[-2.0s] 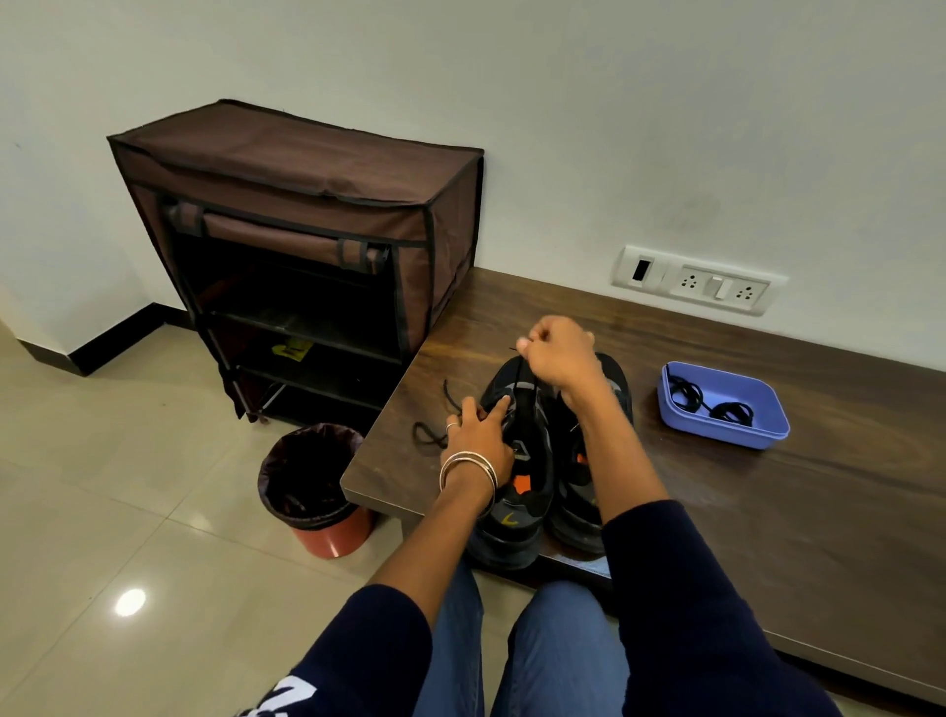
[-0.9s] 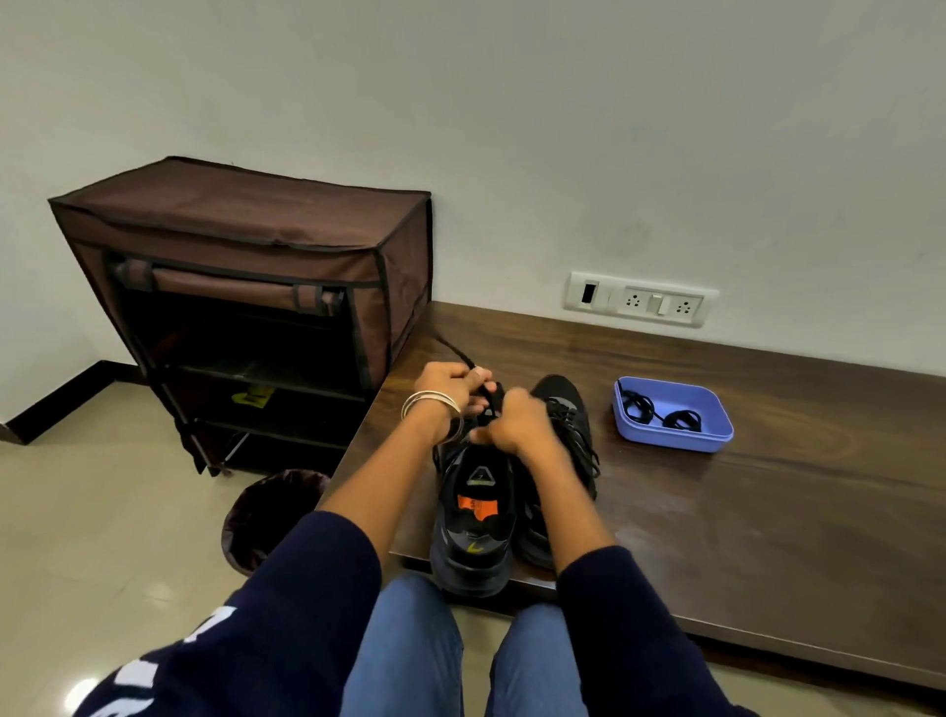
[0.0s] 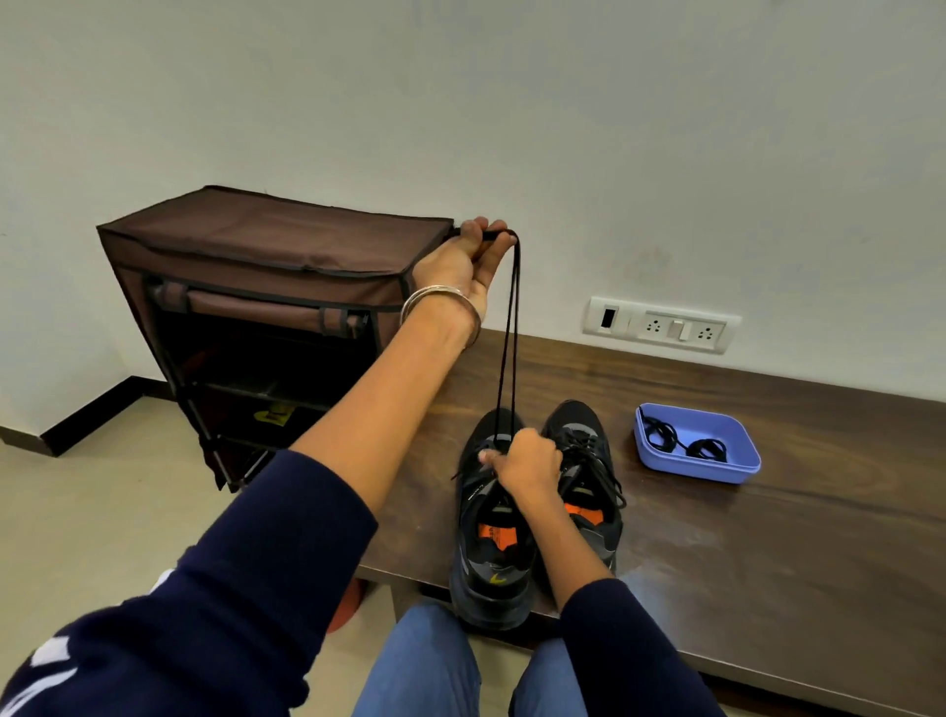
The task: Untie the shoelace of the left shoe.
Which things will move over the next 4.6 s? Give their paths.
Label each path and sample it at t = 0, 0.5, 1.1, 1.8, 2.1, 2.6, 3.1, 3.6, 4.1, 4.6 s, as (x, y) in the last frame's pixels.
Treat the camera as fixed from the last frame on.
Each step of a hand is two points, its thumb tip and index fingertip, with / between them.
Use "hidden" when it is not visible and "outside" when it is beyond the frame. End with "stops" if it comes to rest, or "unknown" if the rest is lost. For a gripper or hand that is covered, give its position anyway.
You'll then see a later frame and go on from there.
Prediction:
black shoelace: (513, 318) (432, 469) (412, 479) (410, 480) (409, 479) (406, 462) (405, 467) stops
left hand: (484, 226)/(493, 231) (426, 427)/(408, 426) (492, 429)/(485, 428) (506, 441)/(505, 433) (473, 422)/(465, 426) (434, 430)/(447, 440) (504, 464)/(482, 463) (498, 483)/(455, 445) (494, 487)/(461, 437) (484, 485)/(481, 444)
right hand: (488, 445)/(514, 457) (498, 459)/(525, 465) (521, 457)/(526, 470) (528, 462)/(526, 473) (528, 467)/(526, 476) (525, 470)/(524, 471) (526, 440)/(520, 435) (487, 438)/(490, 451) (539, 422)/(528, 417) (552, 426)/(552, 426)

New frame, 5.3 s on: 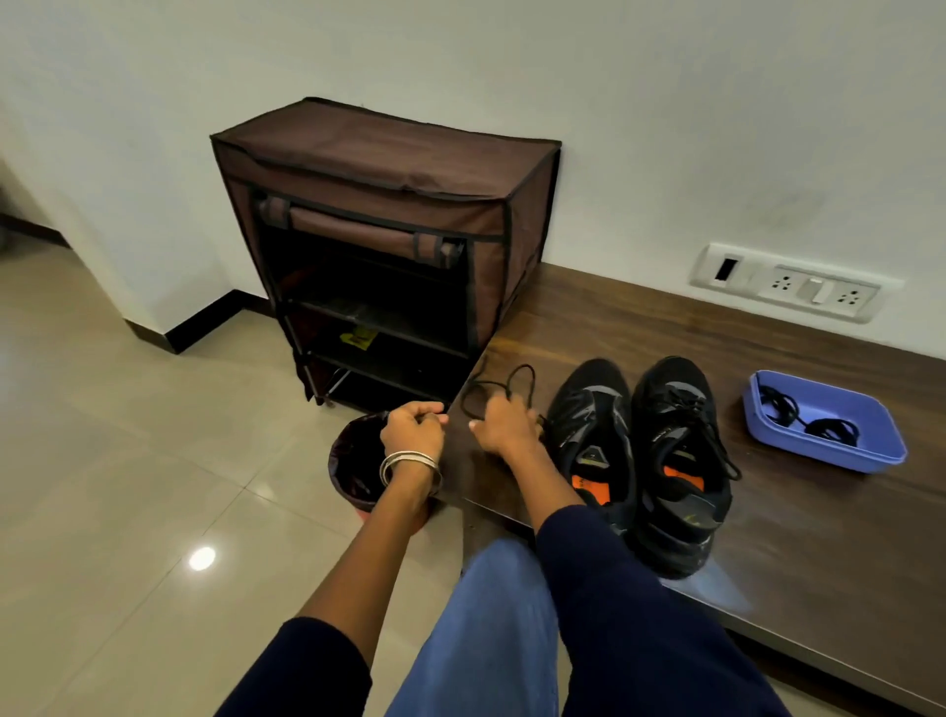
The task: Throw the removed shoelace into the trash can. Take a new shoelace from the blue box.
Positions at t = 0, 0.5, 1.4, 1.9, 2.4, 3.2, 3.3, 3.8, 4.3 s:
black shoelace: (495, 392) (473, 430) (394, 388) hidden hidden hidden hidden hidden hidden
left hand: (437, 423)/(447, 411) (462, 387)/(454, 367) (380, 384)/(391, 381) (352, 430)/(364, 441) (372, 396)/(386, 392) (702, 371)/(723, 376) (721, 374)/(735, 376) (746, 371)/(754, 370) (742, 356)/(750, 353)
right hand: (472, 425)/(497, 403) (475, 437)/(463, 429) (405, 382)/(389, 368) (387, 404)/(388, 416) (420, 369)/(406, 365) (806, 413)/(790, 423) (819, 418)/(814, 434) (779, 397)/(797, 402) (803, 389)/(828, 401)

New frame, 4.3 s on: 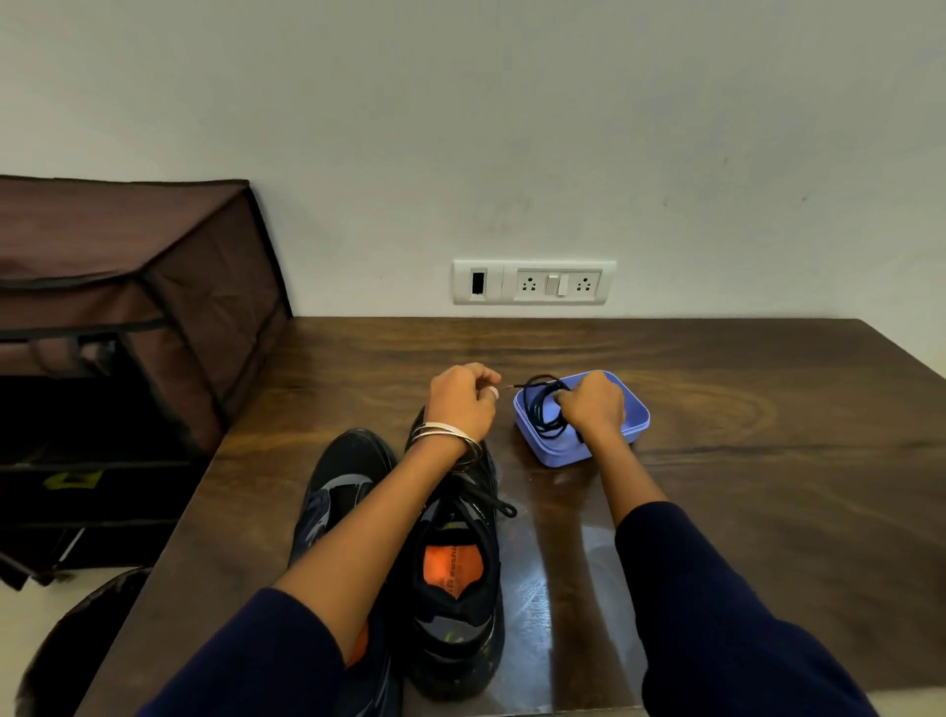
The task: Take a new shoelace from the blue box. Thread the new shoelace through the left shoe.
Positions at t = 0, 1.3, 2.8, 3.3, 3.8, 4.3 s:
black shoelace: (542, 404) (537, 443) (412, 517) (351, 423) (455, 504) (484, 512)
black sneaker with orange insole: (340, 517) (340, 517) (340, 517) (340, 517) (361, 574) (363, 576)
left hand: (487, 387)/(496, 381) (558, 403)/(500, 353) (393, 486)/(402, 527) (270, 451)/(275, 383) (327, 506)/(312, 515) (335, 520)/(320, 495)
right hand: (562, 394)/(580, 404) (528, 408)/(531, 412) (432, 427)/(403, 461) (558, 266)/(536, 252) (391, 430)/(411, 457) (358, 482)/(351, 484)

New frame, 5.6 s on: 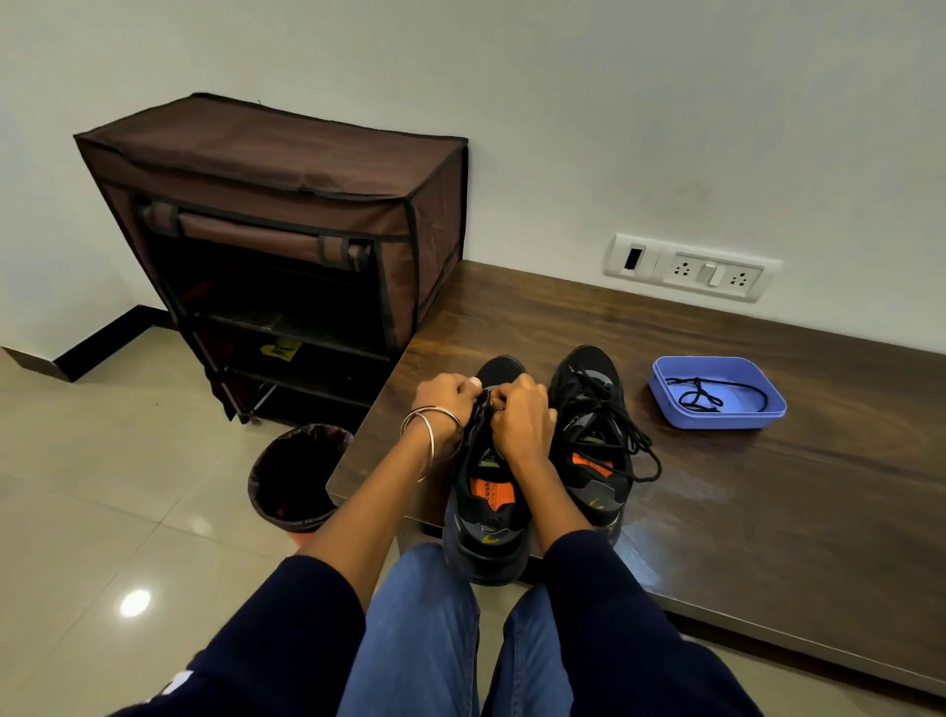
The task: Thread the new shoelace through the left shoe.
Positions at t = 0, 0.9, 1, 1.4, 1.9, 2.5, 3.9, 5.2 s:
black shoelace: (628, 444) (441, 340) (444, 337) (507, 359) (523, 354) (513, 329) (505, 301) (471, 342)
left hand: (477, 380)/(478, 395) (356, 250)/(347, 248) (364, 233)/(365, 234) (517, 376)/(510, 357) (487, 353)/(487, 347) (459, 342)/(472, 356) (446, 293)/(457, 295) (442, 333)/(450, 343)
right hand: (506, 404)/(492, 417) (506, 404)/(507, 390) (506, 401)/(510, 386) (517, 346)/(515, 350) (569, 354)/(580, 358) (583, 333)/(576, 323) (582, 323)/(582, 317) (546, 354)/(537, 352)

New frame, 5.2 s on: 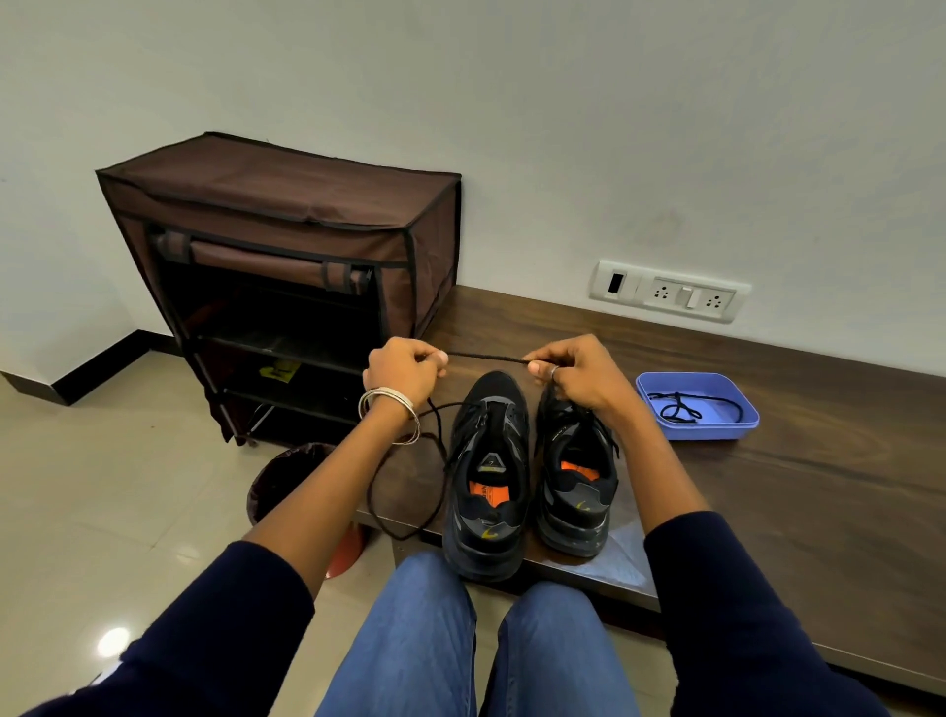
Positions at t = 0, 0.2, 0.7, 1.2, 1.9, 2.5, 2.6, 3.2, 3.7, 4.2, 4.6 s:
black shoelace: (466, 356) (494, 374) (502, 375) (407, 440) (404, 441) stops
left hand: (439, 349)/(446, 358) (488, 380)/(475, 336) (498, 375)/(497, 373) (498, 398)/(494, 409) (486, 401)/(484, 411) (486, 410)/(481, 405) (486, 407)/(477, 404) (486, 419)/(495, 429) (476, 401)/(479, 419) (492, 406)/(495, 421) (487, 407)/(492, 425)
right hand: (534, 367)/(526, 366) (521, 370)/(504, 365) (515, 369)/(510, 367) (495, 420)/(518, 421) (500, 412)/(501, 428) (502, 414)/(503, 427) (503, 414)/(503, 428) (506, 415)/(500, 416) (509, 415)/(501, 420) (519, 422)/(519, 437) (519, 423)/(525, 435)

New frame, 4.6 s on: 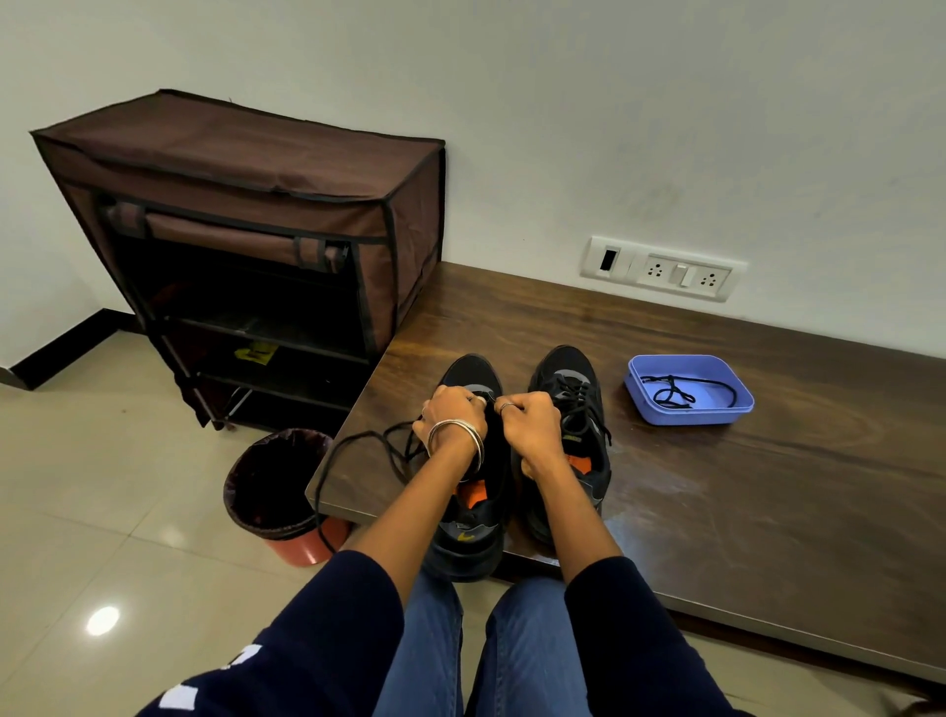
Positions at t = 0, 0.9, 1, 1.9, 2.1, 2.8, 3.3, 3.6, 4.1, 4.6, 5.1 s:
right hand: (508, 412)/(514, 427) (497, 412)/(492, 428) (492, 407)/(481, 416) (517, 412)/(499, 398) (505, 408)/(491, 397) (502, 408)/(498, 398) (496, 401)/(493, 399) (476, 425)/(486, 405) (485, 424)/(485, 408) (481, 421)/(484, 400) (491, 398)/(487, 399)

